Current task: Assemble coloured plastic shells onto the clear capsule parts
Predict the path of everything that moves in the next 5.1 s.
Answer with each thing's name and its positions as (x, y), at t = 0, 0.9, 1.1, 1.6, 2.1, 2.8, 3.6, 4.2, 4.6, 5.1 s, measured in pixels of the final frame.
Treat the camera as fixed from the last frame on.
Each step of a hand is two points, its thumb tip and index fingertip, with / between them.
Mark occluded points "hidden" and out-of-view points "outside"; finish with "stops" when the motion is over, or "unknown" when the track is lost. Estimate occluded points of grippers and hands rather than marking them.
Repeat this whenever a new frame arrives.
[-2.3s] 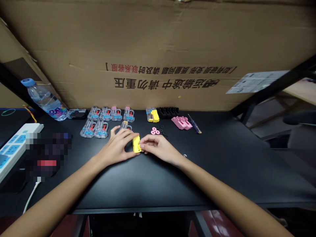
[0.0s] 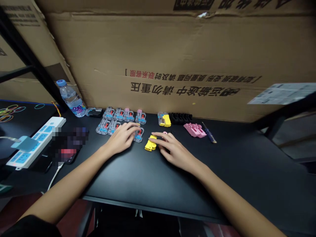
yellow plastic shell: (151, 144) (159, 138) (158, 140) (156, 142) (154, 143) (153, 144) (156, 144) (156, 135) (152, 138) (153, 138)
clear capsule part with yellow tip: (139, 134) (138, 137) (140, 138) (144, 140) (144, 141) (144, 141) (149, 149) (147, 129) stops
left hand: (134, 133)/(141, 131) (141, 147)/(141, 124) (142, 150)/(146, 126) (148, 151)/(149, 131) (148, 153)/(149, 131) (149, 153)/(150, 131) (145, 146)/(152, 137) (144, 136)/(143, 134) (148, 144)/(142, 146) (147, 142)/(148, 136)
right hand: (160, 145)/(147, 140) (162, 135)/(159, 135) (160, 134)/(159, 140) (155, 137)/(155, 144) (151, 143)/(151, 139) (151, 142)/(151, 140) (155, 138)/(150, 136) (157, 138)/(156, 139) (151, 143)/(149, 142) (152, 143)/(152, 143)

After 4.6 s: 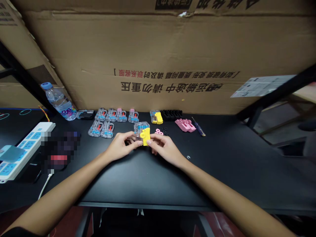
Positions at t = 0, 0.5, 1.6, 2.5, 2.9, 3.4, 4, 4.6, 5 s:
yellow plastic shell: (146, 136) (147, 136) (145, 138) (147, 136) (146, 137) (148, 133) (152, 130) (149, 133) (148, 131)
clear capsule part with yellow tip: (140, 131) (142, 130) (138, 133) (141, 130) (140, 131) (140, 128) (146, 126) (142, 128) (140, 127)
left hand: (143, 143)/(137, 145) (141, 141)/(143, 134) (144, 143)/(142, 140) (144, 142)/(138, 145) (144, 143)/(144, 142) (141, 139)/(137, 142) (135, 132)/(134, 121) (142, 138)/(139, 143) (142, 140)/(139, 143)
right hand: (145, 142)/(143, 141) (146, 142)/(147, 142) (145, 143)/(145, 145) (146, 139)/(149, 146) (144, 146)/(147, 146) (149, 139)/(151, 141) (150, 136)/(151, 139) (148, 140)/(153, 147) (150, 137)/(153, 144)

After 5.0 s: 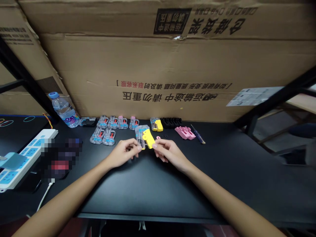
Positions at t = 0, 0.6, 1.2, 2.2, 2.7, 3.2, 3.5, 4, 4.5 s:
yellow plastic shell: (149, 138) (144, 148) (144, 146) (149, 125) stops
clear capsule part with yellow tip: (141, 135) (140, 142) (141, 144) (145, 124) stops
clear capsule part with pink tip: (134, 123) (134, 123) (134, 123) (134, 123) (134, 124) (135, 136) (135, 139) (137, 145) (138, 140)
pink plastic shell: (180, 133) (180, 133) (180, 133) (180, 133) (180, 133) (180, 131) (181, 130) (165, 138) (150, 158)
left hand: (143, 148)/(140, 151) (140, 148)/(135, 157) (140, 148)/(132, 158) (139, 151)/(134, 157) (135, 142)/(136, 135) (134, 142)/(135, 140) (135, 145)/(136, 143) (135, 150)/(139, 146) (135, 146)/(144, 141)
right hand: (151, 145)/(154, 151) (148, 156)/(139, 143) (148, 157)/(140, 151) (146, 147)/(144, 133) (149, 145)/(146, 131) (174, 128)/(173, 122) (179, 128)/(181, 131) (168, 131)/(168, 137) (150, 150)/(150, 155)

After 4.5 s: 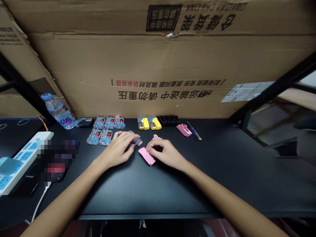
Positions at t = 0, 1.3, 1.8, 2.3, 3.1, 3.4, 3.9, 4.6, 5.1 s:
pink plastic shell: (147, 156) (147, 158) (146, 159) (146, 159) (146, 154) (149, 145) (144, 149) (139, 151) (140, 154)
left hand: (133, 145)/(141, 140) (144, 156)/(146, 153) (144, 153)/(145, 153) (146, 153)/(143, 145) (141, 146)/(142, 144) (133, 144)/(135, 142) (133, 143)/(135, 133) (144, 162)/(145, 141) (145, 163)/(144, 152)
right hand: (147, 148)/(147, 153) (153, 148)/(147, 148) (145, 152)/(142, 152) (144, 153)/(142, 148) (148, 155)/(142, 148) (149, 150)/(146, 144) (146, 148)/(144, 146) (156, 137)/(153, 136) (152, 143)/(148, 142)

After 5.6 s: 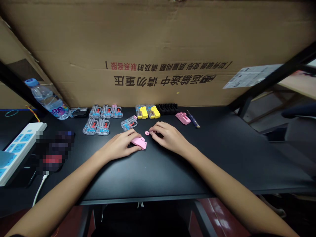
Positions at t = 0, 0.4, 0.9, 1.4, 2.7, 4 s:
clear capsule part with pink tip: (129, 123) (129, 123) (129, 123) (129, 123) (129, 123) (130, 130)
pink plastic shell: (139, 143) (140, 142) (139, 141) (139, 141) (140, 137) (150, 130)
left hand: (142, 148)/(143, 140) (142, 147)/(142, 140) (142, 147)/(142, 140) (142, 147)/(140, 140) (143, 145)/(133, 141) (132, 134)/(131, 122)
right hand: (151, 133)/(148, 133) (148, 135)/(145, 133) (147, 134)/(144, 135) (142, 139)/(141, 137) (144, 134)/(150, 146) (149, 129)/(146, 129)

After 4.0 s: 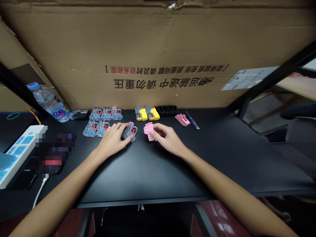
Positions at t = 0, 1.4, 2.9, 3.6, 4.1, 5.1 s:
pink plastic shell: (149, 132) (148, 133) (144, 139) stops
left hand: (132, 136)/(131, 124) (132, 127)/(130, 124) (138, 141)/(135, 125) (138, 139)/(136, 127) (138, 142)/(135, 128) (139, 142)/(137, 127)
right hand: (148, 131)/(146, 131) (147, 132)/(142, 130) (143, 143)/(141, 136) stops

